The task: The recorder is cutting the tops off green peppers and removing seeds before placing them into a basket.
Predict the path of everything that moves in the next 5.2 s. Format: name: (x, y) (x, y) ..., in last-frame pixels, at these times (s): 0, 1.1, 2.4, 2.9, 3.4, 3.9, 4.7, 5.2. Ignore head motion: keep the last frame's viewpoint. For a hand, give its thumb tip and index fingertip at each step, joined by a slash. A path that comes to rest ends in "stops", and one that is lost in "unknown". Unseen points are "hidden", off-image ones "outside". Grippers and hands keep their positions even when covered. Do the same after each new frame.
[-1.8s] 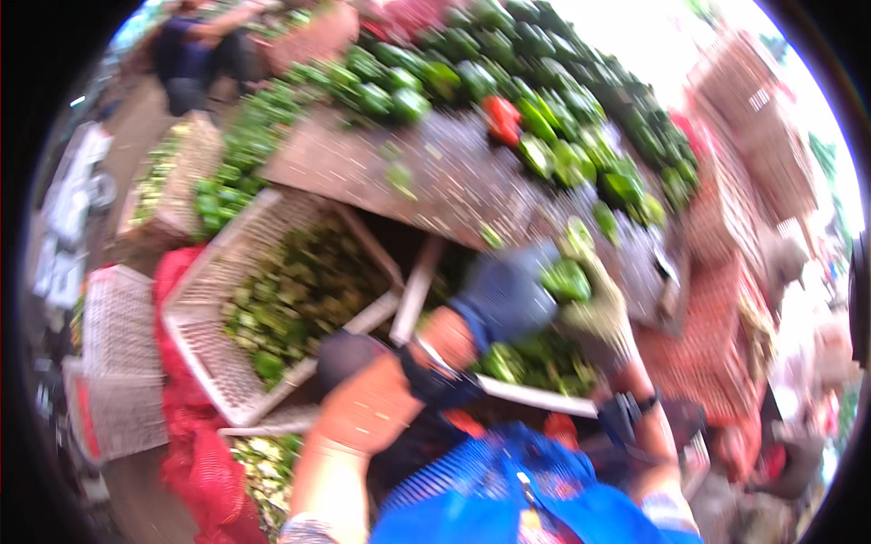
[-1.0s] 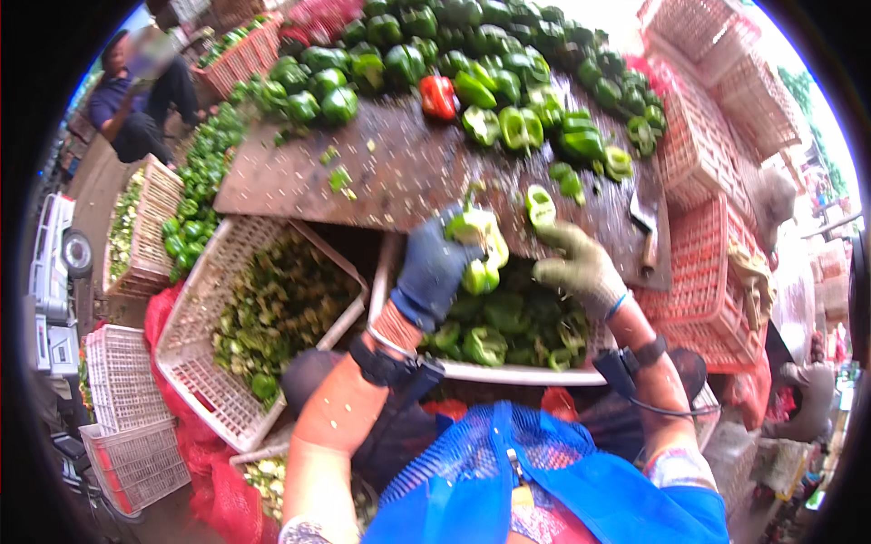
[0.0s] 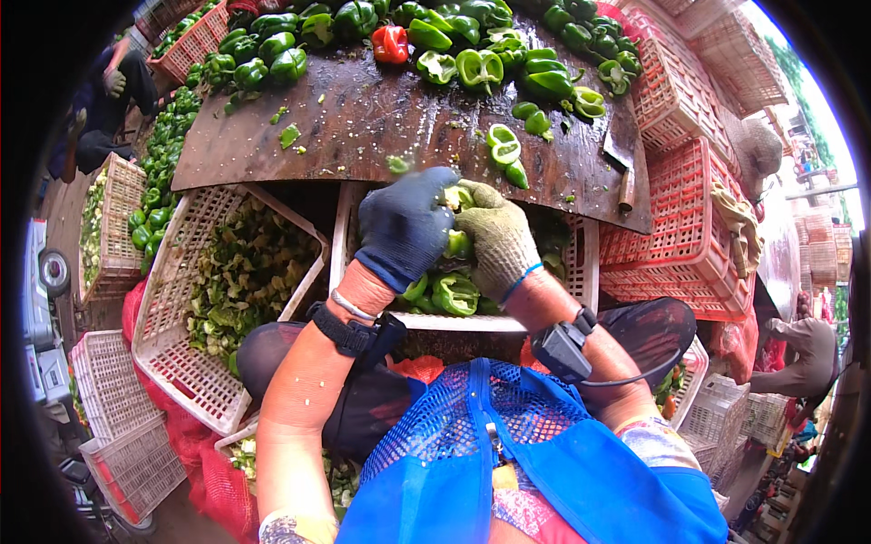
green pepper half: (479, 69) (485, 65) (464, 196) (489, 172) hidden hidden hidden hidden
left hand: (438, 202)/(450, 174) (379, 172)/(372, 135) (438, 186)/(425, 177) (197, 191)/(164, 188) (366, 149)/(335, 120) (422, 155)/(409, 148) (461, 217)/(449, 209) (427, 193)/(415, 182)
right hand: (446, 222)/(436, 194) (488, 74)/(477, 57) (468, 185)/(440, 172) (473, 181)/(474, 132) (434, 91)/(429, 70) (431, 142)/(416, 124) (427, 205)/(426, 180) (442, 218)/(442, 214)

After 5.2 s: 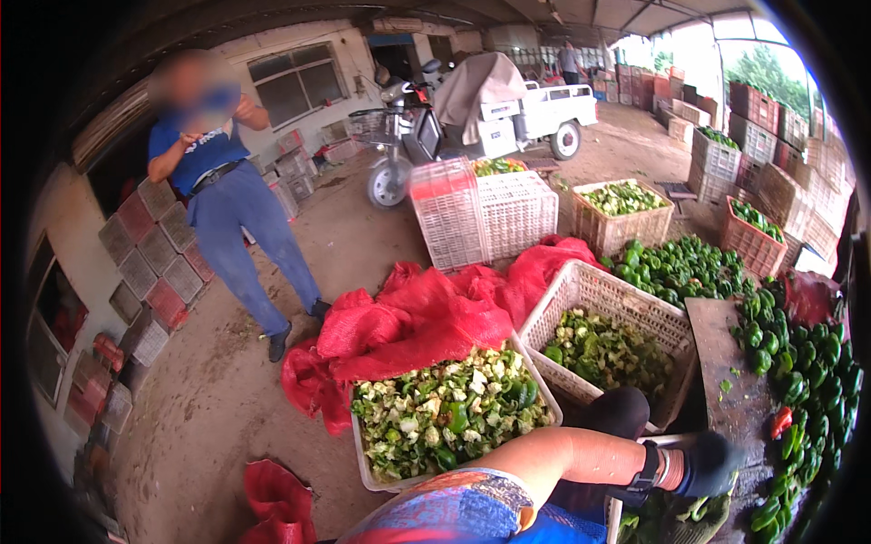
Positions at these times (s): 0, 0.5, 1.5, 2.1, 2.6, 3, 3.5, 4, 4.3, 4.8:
lobed green pepper half: hidden (778, 503) (715, 509) (698, 508) (645, 512) stops
large cut green pepper: (775, 525) (775, 525) (775, 525) (775, 525) (765, 528) (734, 494) (729, 497) (729, 460) (734, 486) (709, 514)
left hand: (717, 472)/(722, 464) (717, 395)/(736, 372) (718, 498)/(738, 487) (731, 451)/(741, 442) (721, 474)/(729, 472) (733, 495)/(741, 494) (709, 494)/(745, 474) (725, 440)/(731, 446) (722, 484)/(726, 485) (708, 509)/(717, 507)
right hand: (694, 493)/(696, 492) (746, 501)/(762, 497) (731, 507)/(738, 501) (728, 506)/(752, 499) (753, 536)/(759, 538) (712, 517)/(742, 508) (729, 497)/(748, 495) (716, 523)/(734, 512) (729, 490)/(745, 488) (702, 516)/(712, 512)

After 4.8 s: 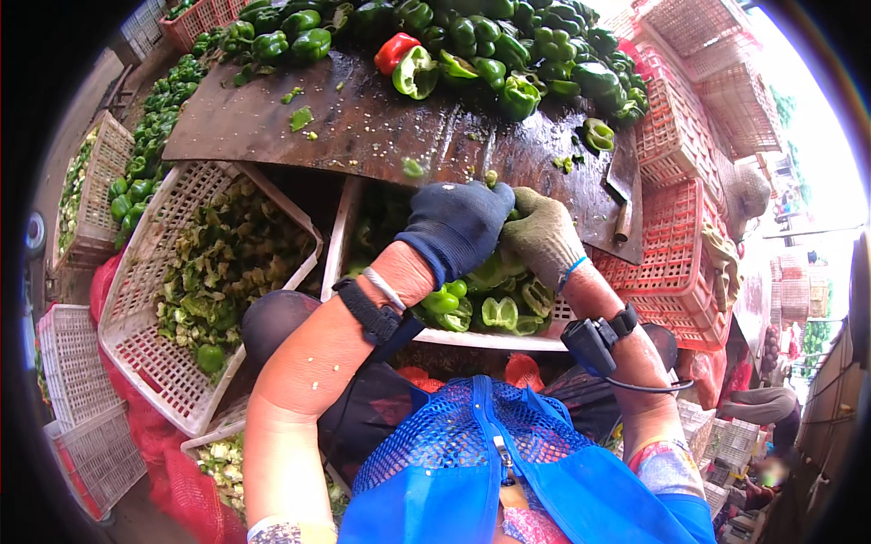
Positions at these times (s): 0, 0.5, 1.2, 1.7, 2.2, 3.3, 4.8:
large cut green pepper: (501, 211) (489, 234) (510, 218) hidden hidden hidden hidden
cut green pepper: (519, 97) (519, 97) (519, 97) (519, 97) (519, 97) (470, 165) hidden
left hand: (493, 213)/(497, 196) (468, 158)/(461, 148) (499, 188)/(487, 165) (258, 166)/(232, 137) (386, 193)/(380, 159) (466, 197)/(459, 172) (265, 296)/(263, 280)
right hand: (497, 224)/(497, 200) (509, 229)/(507, 204) (486, 196)/(487, 188) (534, 172)/(537, 149) (492, 218)/(498, 177) (480, 194)/(466, 166) (449, 226)/(445, 212)

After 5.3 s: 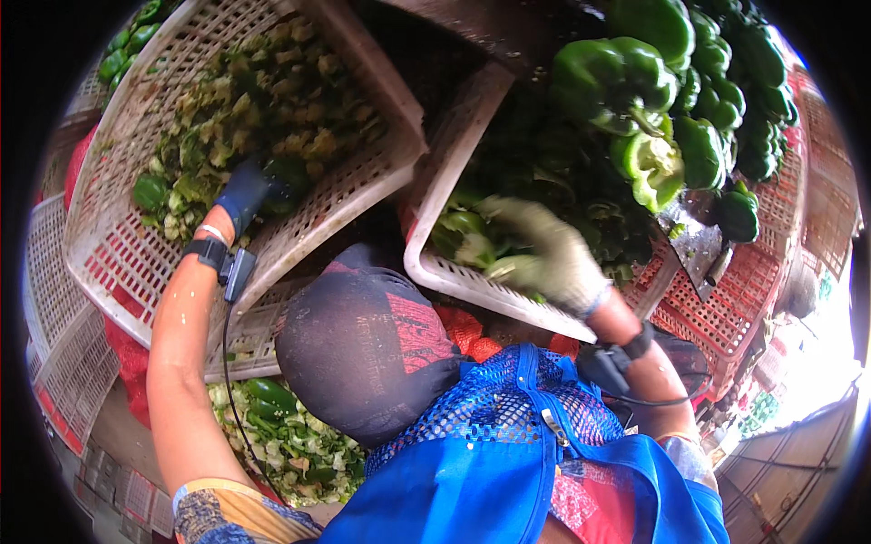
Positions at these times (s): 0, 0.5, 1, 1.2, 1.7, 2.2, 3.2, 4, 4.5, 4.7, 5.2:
whole green pepper: (279, 184) (187, 150) (602, 75) (616, 87) (660, 71) (592, 67) (650, 166) hidden hidden hidden hidden
light green pepper half: hidden (490, 248) (622, 181) (634, 159) (645, 133) (643, 140) (686, 210) (641, 267) hidden hidden hidden
green pepper with stem: hidden hidden hidden hidden hidden hidden hidden hidden hidden (564, 187) (630, 280)
left hand: (282, 180)/(282, 163) (195, 167)/(200, 121) (627, 127)/(613, 72) (632, 127)/(614, 57) (668, 102)/(655, 38) (587, 106)/(579, 21) (671, 234)/(663, 180) outside (560, 137)/(549, 77) (584, 235)/(587, 149) (658, 319)/(678, 260)
right hand: (494, 257)/(493, 201) (508, 251)/(494, 219) (639, 175)/(637, 159) (652, 147)/(645, 135) (662, 135)/(653, 126) (661, 155)/(654, 136) (695, 262)/(689, 215) (643, 276)/(655, 233) (523, 203)/(533, 166) (581, 242)/(591, 175) (686, 357)/(671, 257)

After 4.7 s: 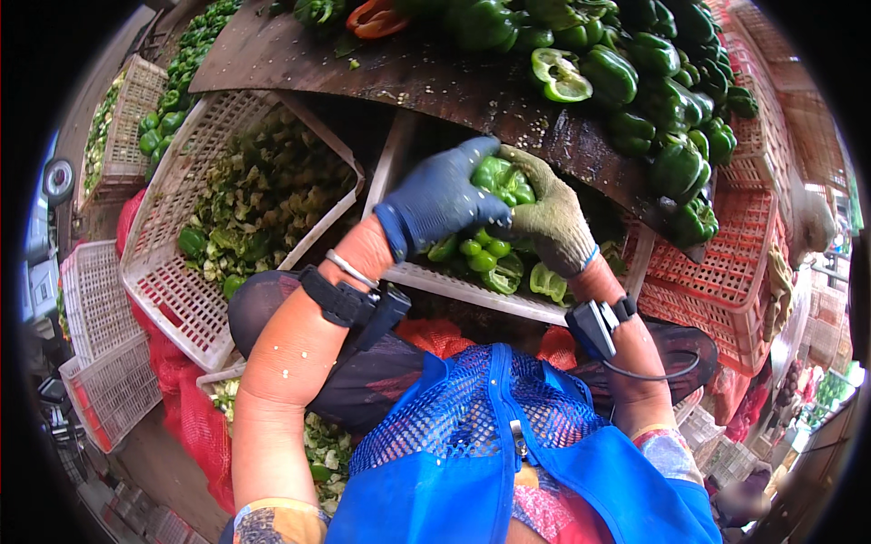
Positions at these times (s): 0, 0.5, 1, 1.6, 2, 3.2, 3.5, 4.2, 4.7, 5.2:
green pepper with stem: (501, 182) (560, 235) (631, 251) (519, 262) (516, 217) hidden hidden hidden hidden hidden
dark green pepper: (693, 222) (693, 222) (693, 222) (693, 222) (695, 214) (581, 205) (568, 235) (597, 251) (569, 251) hidden
left hand: (497, 203)/(488, 137) (553, 236)/(563, 179) (520, 201)/(545, 139) (522, 230)/(535, 203) (271, 82)/(227, 55) (586, 230)/(590, 173) (574, 257)/(577, 209) (555, 249)/(582, 170) (558, 205)/(549, 181) (472, 126)/(476, 114)
right hand: (501, 212)/(507, 160) (608, 269)/(560, 182) (659, 259)/(627, 221) (573, 266)/(530, 230) (660, 226)/(694, 198) (553, 239)/(597, 185) (564, 272)/(569, 208) (621, 260)/(588, 205) (585, 241)/(560, 210) (528, 236)/(530, 211)

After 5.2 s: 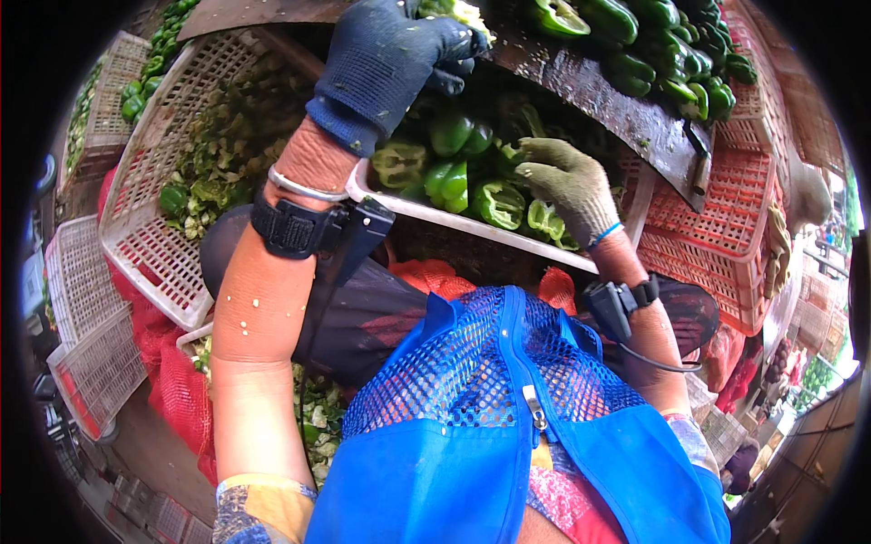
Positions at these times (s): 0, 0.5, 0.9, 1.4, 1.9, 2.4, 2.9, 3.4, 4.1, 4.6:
cleaver with wooden handle: (697, 150) (697, 150) (697, 150) (697, 150) (697, 150) (690, 146) (723, 169) (617, 104) outside (600, 32)
large green pepper with stem: (460, 133) (460, 133) (460, 133) (464, 128) (559, 82) (602, 77) (609, 79) (613, 82) (613, 75) (601, 80)
left hand: (476, 37)/(479, 29) (496, 146)/(519, 79) (241, 31)/(217, 20) (406, 57)/(405, 44) (537, 62)/(526, 54) (569, 91)/(539, 69) (565, 92)/(548, 72) (574, 94)/(556, 62) (570, 88)/(555, 69) (552, 83)/(542, 75)
right hand: (527, 167)/(528, 146) (498, 127)/(498, 118) (555, 131)/(556, 102) (474, 155)/(480, 98) (577, 140)/(601, 66) (680, 175)/(685, 173) (704, 210)/(715, 191) (646, 156)/(650, 145) (651, 1)/outside (654, 77)/(649, 66)

